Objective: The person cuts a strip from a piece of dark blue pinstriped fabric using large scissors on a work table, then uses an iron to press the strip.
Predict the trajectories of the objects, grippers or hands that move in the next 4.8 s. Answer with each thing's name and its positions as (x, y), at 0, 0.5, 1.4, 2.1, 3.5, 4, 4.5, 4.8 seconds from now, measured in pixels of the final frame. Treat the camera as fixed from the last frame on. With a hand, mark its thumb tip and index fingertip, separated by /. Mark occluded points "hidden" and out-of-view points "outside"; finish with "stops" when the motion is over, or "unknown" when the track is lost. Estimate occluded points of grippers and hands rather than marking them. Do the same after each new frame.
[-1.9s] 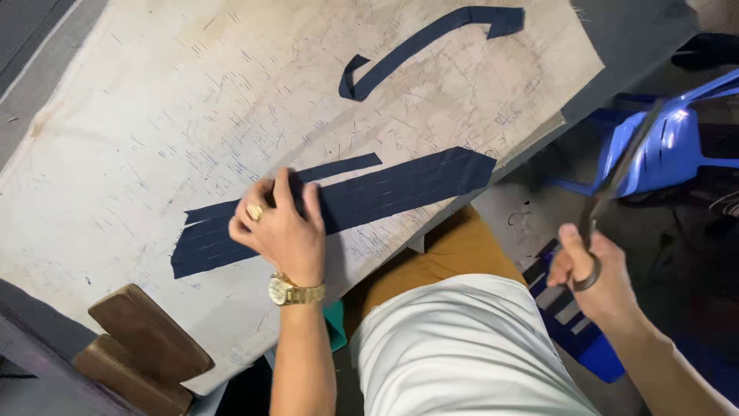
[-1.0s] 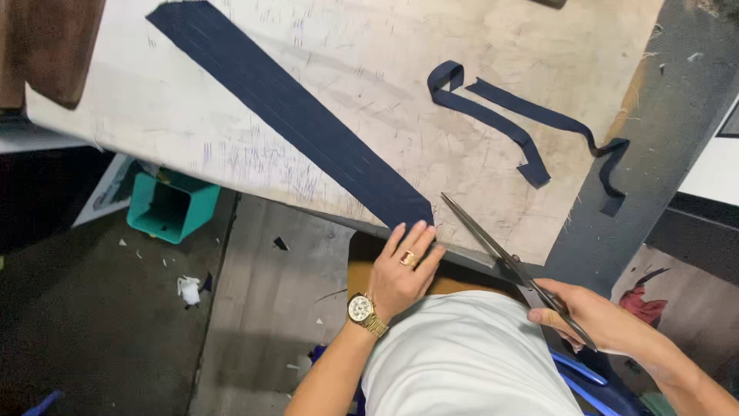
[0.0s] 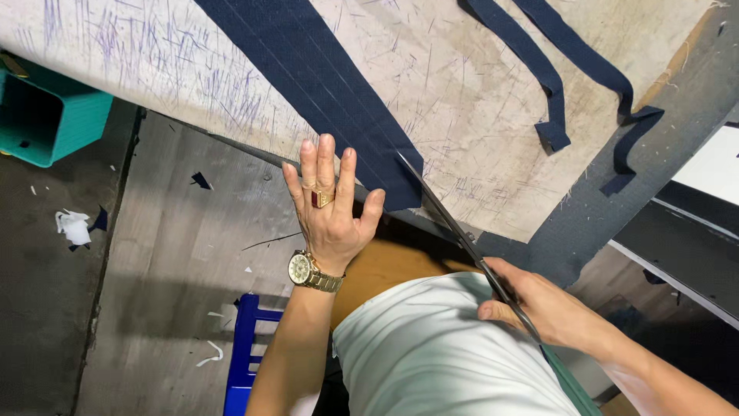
large tailor's scissors: (468, 245) (469, 245) (455, 224) (438, 204) (409, 164) (390, 139) (381, 123) (373, 116)
wide dark blue fabric piece: (318, 81) (319, 82) (315, 76) (308, 69) (299, 49) (292, 42) (285, 28) (281, 26)
right hand: (476, 310)/(475, 272) (472, 310)/(476, 277) (462, 298)/(465, 272) (444, 274)/(451, 247) (410, 246)/(421, 223) (389, 225)/(403, 196) (382, 211)/(394, 183) (370, 200)/(384, 177)

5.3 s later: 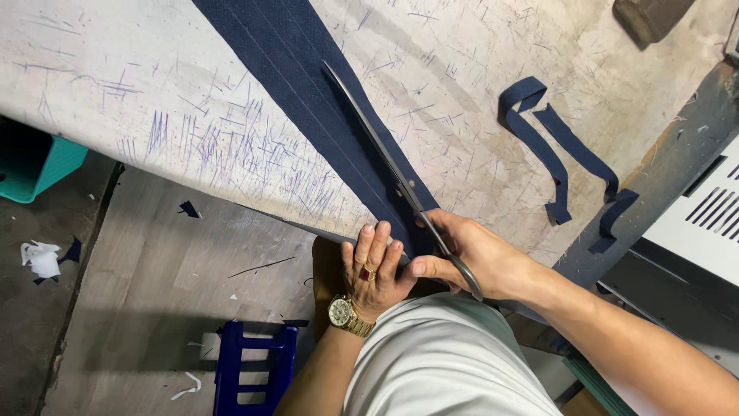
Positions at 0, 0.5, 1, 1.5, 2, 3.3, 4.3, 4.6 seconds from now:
large tailor's scissors: (405, 187) (397, 170) (386, 153) (367, 124) (344, 84) (303, 31) (430, 87) (554, 277)
wide dark blue fabric piece: (309, 95) (284, 64) (284, 64) (284, 64) (284, 64) (283, 58) (308, 79) (322, 124)
narrow dark blue fabric strip: hidden hidden hidden hidden hidden hidden (322, 30) (326, 62)
left hand: (418, 263)/(398, 240) (343, 207)/(311, 189) (333, 182)/(303, 159) (333, 182)/(304, 156) outside outside outside (396, 134)/(382, 110)
right hand: (410, 270)/(413, 237) (407, 261)/(409, 231) (399, 249)/(403, 227) (377, 221)/(387, 201) (356, 198)/(380, 190) (323, 156)/(350, 145) (433, 218)/(416, 190) (488, 326)/(491, 324)

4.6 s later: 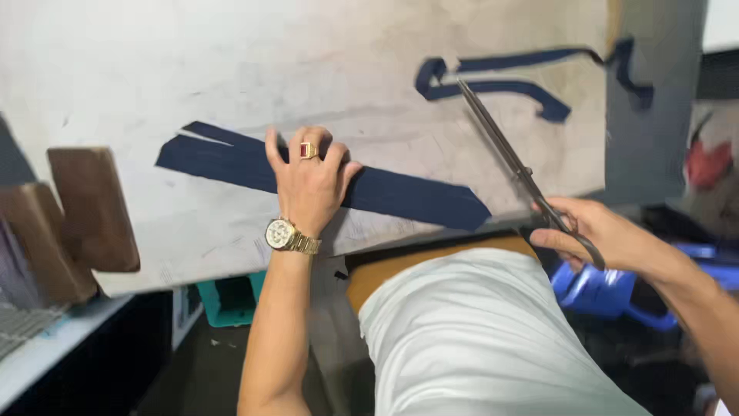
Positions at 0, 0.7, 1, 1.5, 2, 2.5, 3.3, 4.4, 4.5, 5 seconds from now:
large tailor's scissors: (525, 176) (463, 267) (444, 256) (442, 249) (464, 255) (594, 191) (602, 152) (579, 139) (582, 138) (568, 231)
wide dark blue fabric piece: (329, 183) (338, 189) (333, 186) (332, 186) (335, 188) (348, 191) (346, 188) (289, 187) (296, 192) (329, 196)
narrow dark blue fabric strip: (300, 156) (313, 151) (310, 150) (310, 149) (310, 153) (272, 57) (235, 44) (235, 44) (235, 44) hidden
left hand: (360, 161)/(339, 158) (387, 193)/(398, 168) (386, 193)/(397, 167) (387, 193)/(398, 167) (369, 192)/(377, 171) (262, 61)/(256, 40) (254, 159)/(256, 144) (464, 238)/(466, 223) (493, 251)/(503, 236) (419, 232)/(410, 223)
right hand: (531, 239)/(539, 236) (460, 332)/(449, 312) (441, 322)/(435, 302) (427, 314)/(433, 302) (443, 313)/(451, 298) (545, 224)/(566, 232) (455, 211)/(459, 194) (575, 207)/(583, 183) (588, 204)/(596, 173) (612, 269)/(593, 255)

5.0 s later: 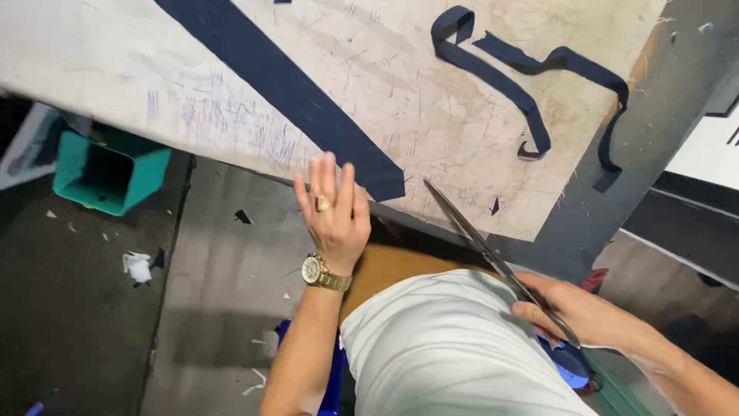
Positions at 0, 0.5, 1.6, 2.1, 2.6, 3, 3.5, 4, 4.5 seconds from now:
large tailor's scissors: (491, 257) (467, 235) (452, 222) (444, 217) (424, 200) (411, 187) (408, 181) (394, 171) (371, 150)
wide dark blue fabric piece: (277, 81) (310, 106) (313, 102) (310, 99) (307, 98) (302, 92) (293, 84) (285, 79) (284, 73)
left hand: (354, 182)/(351, 165) (377, 189)/(352, 159) (379, 186)/(348, 157) (377, 184)/(345, 155) (376, 185)/(343, 156) (375, 184)/(343, 156) (373, 183)/(344, 155) stops
right hand: (511, 308)/(497, 291) (486, 302)/(484, 262) (464, 289)/(465, 252) (461, 289)/(465, 265) (435, 269)/(441, 243) (421, 256)/(427, 226) (422, 253)/(428, 228) (406, 240)/(416, 222) (378, 217)/(392, 202)

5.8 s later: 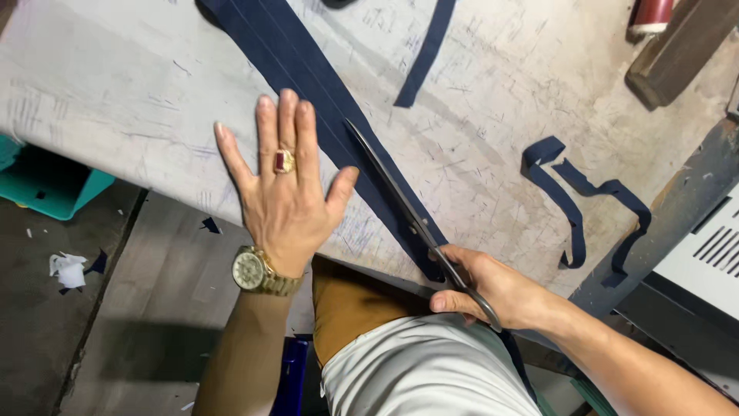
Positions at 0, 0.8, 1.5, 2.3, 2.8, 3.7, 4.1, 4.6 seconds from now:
large tailor's scissors: (420, 226) (411, 211) (391, 189) (373, 159) (355, 136) (324, 89) (307, 66) (276, 30)
wide dark blue fabric piece: (335, 127) (314, 99) (288, 73) (265, 35) (270, 40) (265, 46) (256, 42) (276, 80)
left hand: (360, 161)/(305, 106) (244, 10)/outside (284, 75)/(241, 11) outside outside outside outside (248, 3)/outside
right hand: (429, 301)/(430, 279) (417, 289)/(430, 272) (390, 261)/(403, 242) (377, 239)/(386, 213) (357, 219)/(375, 208) (314, 171)/(347, 166) (301, 155)/(328, 142) (282, 119)/(315, 132)

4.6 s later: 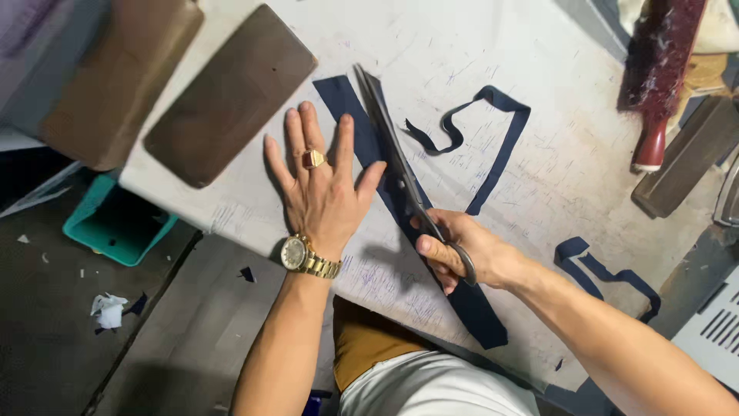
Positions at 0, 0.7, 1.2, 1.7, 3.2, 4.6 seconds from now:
large tailor's scissors: (408, 183) outside outside (509, 355) outside (649, 379)
wide dark blue fabric piece: (398, 208) outside (332, 412) hidden hidden hidden
narrow dark blue fabric strip: (425, 202) (425, 202) (425, 202) (425, 202) (478, 278) (476, 270)
left hand: (382, 157)/(348, 116) outside/(395, 402) (346, 402)/(337, 411) (319, 191)/(326, 197) (472, 345)/(500, 332) (480, 362)/(501, 347)
right hand: (417, 244)/(420, 242) outside/(432, 384) outside/(327, 387) (467, 373)/(480, 357) outside (682, 333)/(708, 335)

